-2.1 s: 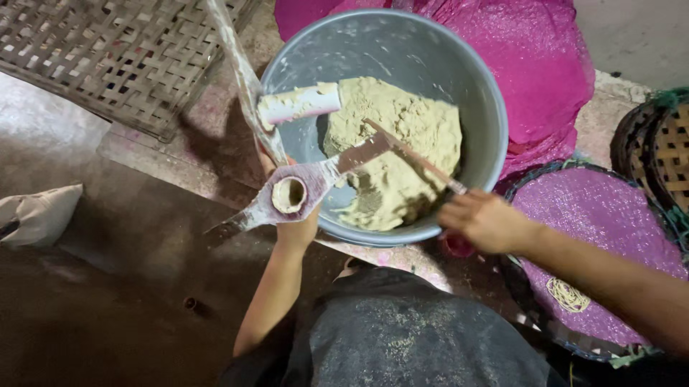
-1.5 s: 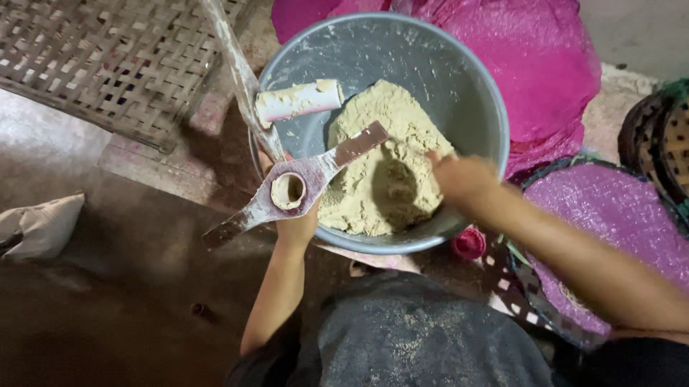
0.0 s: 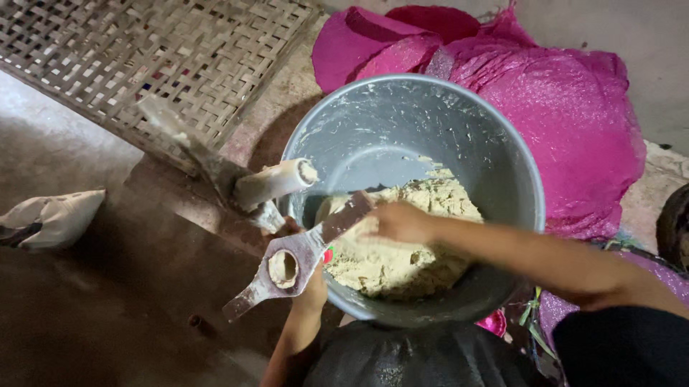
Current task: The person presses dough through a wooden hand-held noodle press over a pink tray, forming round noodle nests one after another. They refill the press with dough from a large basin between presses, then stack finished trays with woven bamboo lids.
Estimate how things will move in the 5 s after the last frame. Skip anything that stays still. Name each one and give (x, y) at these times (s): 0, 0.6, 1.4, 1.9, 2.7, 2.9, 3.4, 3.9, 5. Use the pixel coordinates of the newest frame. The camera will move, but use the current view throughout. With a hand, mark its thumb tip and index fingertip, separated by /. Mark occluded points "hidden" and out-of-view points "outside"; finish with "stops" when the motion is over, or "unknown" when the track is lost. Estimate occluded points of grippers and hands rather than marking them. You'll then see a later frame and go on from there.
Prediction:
wooden noodle press barrel with handles: (285, 267) (297, 248) (286, 266) (278, 235) (278, 238) (278, 231) (272, 209) (263, 197) (364, 198)
wooden noodle press plunger: (243, 188) (255, 171) (242, 187) (238, 159) (245, 161) (240, 155) (245, 133) (250, 120) (416, 152)
wooden stick spatula: hidden (524, 246) (524, 246) (524, 246) (524, 246) (524, 246) (470, 237) (355, 204) (414, 209)
left hand: (317, 243)/(293, 222) (331, 229)/(318, 208) (319, 236)/(297, 214) (311, 219)/(302, 200) (309, 219)/(311, 205) (313, 214)/(318, 202) (302, 197)/(293, 183) (294, 189)/(283, 175) (380, 213)/(376, 168)
right hand: (362, 227)/(360, 218) (326, 215)/(327, 209) (359, 292)/(341, 260) (361, 226)/(352, 191) (319, 252)/(311, 225) (327, 224)/(315, 191) (492, 231)/(492, 223) (421, 194)/(407, 180) (465, 212)/(451, 205)

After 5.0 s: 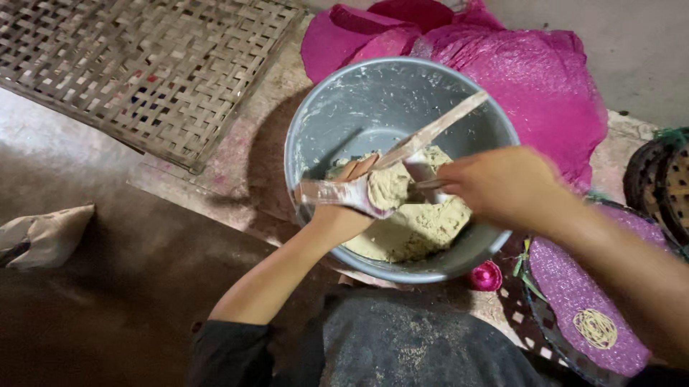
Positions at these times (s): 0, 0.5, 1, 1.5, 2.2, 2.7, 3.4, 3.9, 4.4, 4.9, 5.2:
wooden noodle press barrel with handles: (371, 191) (362, 181) (344, 176) (330, 175) (362, 183) (342, 144) (337, 145) (498, 253) (602, 281) (611, 320) (578, 284)
wooden noodle press plunger: (415, 145) (406, 138) (388, 122) (374, 119) (412, 143) (373, 85) (376, 78) (661, 328) outside (683, 318) (615, 279)
wooden stick spatula: (428, 185) (396, 187) (401, 167) (415, 164) (391, 186) (389, 188) (393, 202) stops
left hand: (388, 203)/(380, 163) (381, 196)/(373, 153) (369, 184)/(364, 148) (354, 178)/(352, 148) (380, 199)/(380, 154) (359, 152)/(356, 120) (350, 161)/(354, 153) (527, 296)/(540, 268) (626, 325)/(631, 281) (578, 234)/(617, 219) (537, 196)/(562, 194)
right hand: (463, 193)/(450, 189) (442, 196)/(422, 185) (466, 182)/(444, 171) (496, 180)/(484, 170) (423, 202)/(415, 190) (409, 218)/(399, 186) (434, 175)/(447, 121) (655, 343)/outside outside/(652, 341) outside/(633, 360) (648, 320)/(612, 341)

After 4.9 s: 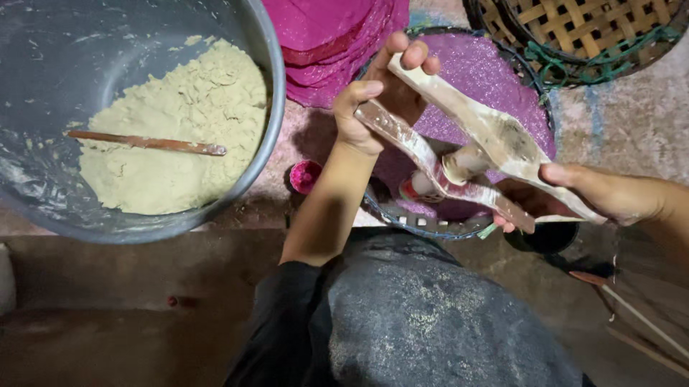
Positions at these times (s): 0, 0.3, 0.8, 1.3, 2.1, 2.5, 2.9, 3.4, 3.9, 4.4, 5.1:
wooden noodle press barrel with handles: (439, 172) (419, 142) (415, 129) (419, 115) (464, 91) (505, 100) (440, 130) (395, 143) (384, 137) (392, 124) (406, 145)
wooden noodle press plunger: (501, 142) (451, 120) (447, 110) (456, 101) (517, 86) (576, 105) (492, 106) (419, 121) (412, 114) (423, 101) (431, 114)
left hand: (367, 90)/(399, 53) (333, 56)/(359, 41) (326, 42)/(352, 32) (342, 18)/(372, 12) (353, 105)/(346, 68) (377, 154)/(366, 106) (350, 107)/(351, 73) (289, 76)/(315, 81) (285, 65)/(312, 71) (304, 50)/(341, 52) (284, 68)/(341, 42)
right hand: (536, 169)/(489, 195) (494, 150)/(481, 180) (484, 138)/(480, 168) (489, 127)/(487, 158) (558, 124)/(503, 147) (609, 152)/(523, 138) (542, 141)/(492, 168) (456, 137)/(456, 155) (450, 131)/(451, 148) (458, 113)/(457, 137) (478, 115)/(467, 159)

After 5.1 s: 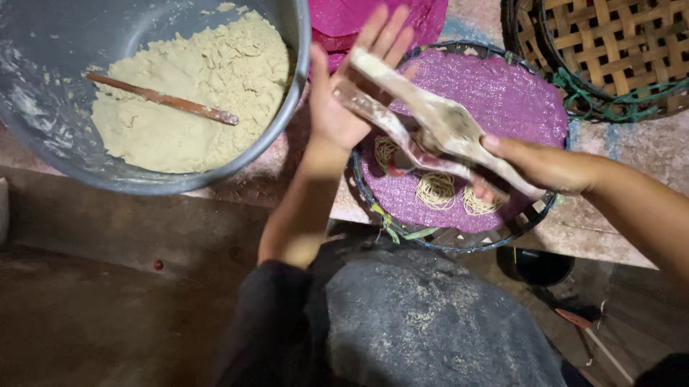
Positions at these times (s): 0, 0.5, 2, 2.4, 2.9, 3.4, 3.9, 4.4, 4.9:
wooden noodle press barrel with handles: (418, 151) (420, 110) (464, 91) (462, 78) (469, 63) (468, 46) (402, 138) (335, 103) (338, 160)
wooden noodle press plunger: (448, 124) (450, 88) (494, 71) (486, 61) (499, 48) (495, 32) (467, 175) (521, 263) (399, 93)
left hand: (312, 52)/(372, 37) (326, 12)/(358, 32) outside outside outside (429, 11)/(449, 36) (409, 194)/(431, 186) (362, 162)/(384, 132) (361, 198)/(370, 178)
right hand: (495, 134)/(476, 176) (483, 99)/(484, 139) (529, 83)/(514, 131) (516, 71)/(512, 108) (529, 60)/(528, 90) (527, 51)/(522, 77) (513, 202)/(561, 135) (573, 276)/(595, 238) (463, 173)/(471, 144)

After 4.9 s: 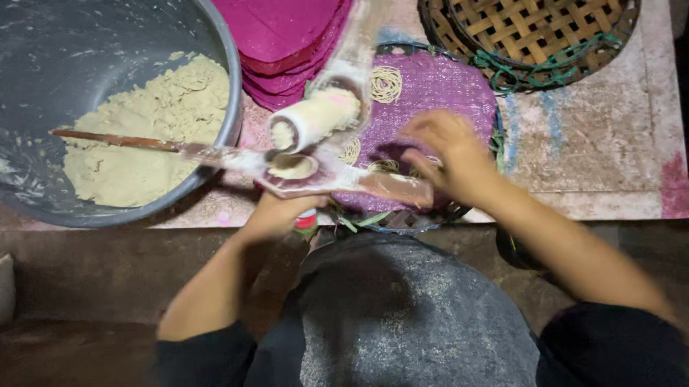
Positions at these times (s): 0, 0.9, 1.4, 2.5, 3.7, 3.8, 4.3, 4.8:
wooden noodle press barrel with handles: (293, 172) (233, 178) (98, 166) outside (93, 151) (93, 139) (57, 128) (21, 99)
wooden noodle press plunger: (336, 102) (223, 93) (52, 89) outside (88, 60) (85, 50) outside outside
wooden stick spatula: (121, 140) (121, 140) (121, 140) (164, 144) (15, 123) (47, 131) (91, 125) (143, 128)
round noodle nest: (383, 169) (381, 160) (84, 165) hidden hidden hidden hidden hidden
left hand: (322, 204)/(327, 184) (275, 161)/(239, 135) (123, 145)/(54, 125) (19, 142)/outside (114, 139)/(54, 92) (121, 138)/(57, 82) (79, 114)/(10, 87) (40, 95)/outside
right hand: (402, 160)/(401, 132) (398, 157)/(386, 150) (175, 115)/(117, 114) (188, 129)/(197, 126) (110, 90)/(117, 86) (108, 119)/(111, 114) (146, 138)/(105, 107) (180, 134)/(170, 115)

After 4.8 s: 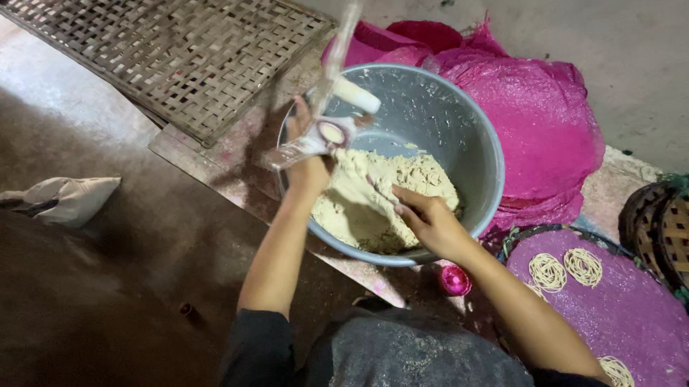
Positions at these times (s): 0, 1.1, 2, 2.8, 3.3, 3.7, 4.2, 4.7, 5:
wooden noodle press barrel with handles: (327, 135) (579, 337) (572, 351) (595, 344) (566, 329) (583, 337) (593, 307) (595, 304) (620, 306)
wooden noodle press plunger: (334, 84) (679, 360) (617, 354) (642, 354) (613, 346) (650, 359) (633, 310) (630, 306) (661, 309)
left hand: (339, 139)/(306, 103) (602, 368)/(635, 328) (535, 256)/(562, 257) (555, 247)/(582, 256) (521, 286)/(527, 309) (545, 288)/(555, 272) (556, 205)/(571, 224) (556, 202)/(567, 220) (579, 206)/(595, 223)
right hand: (401, 210)/(397, 192) outside outside outside outside outside (665, 349)/(631, 365) (664, 343)/(637, 359) outside/(669, 369)

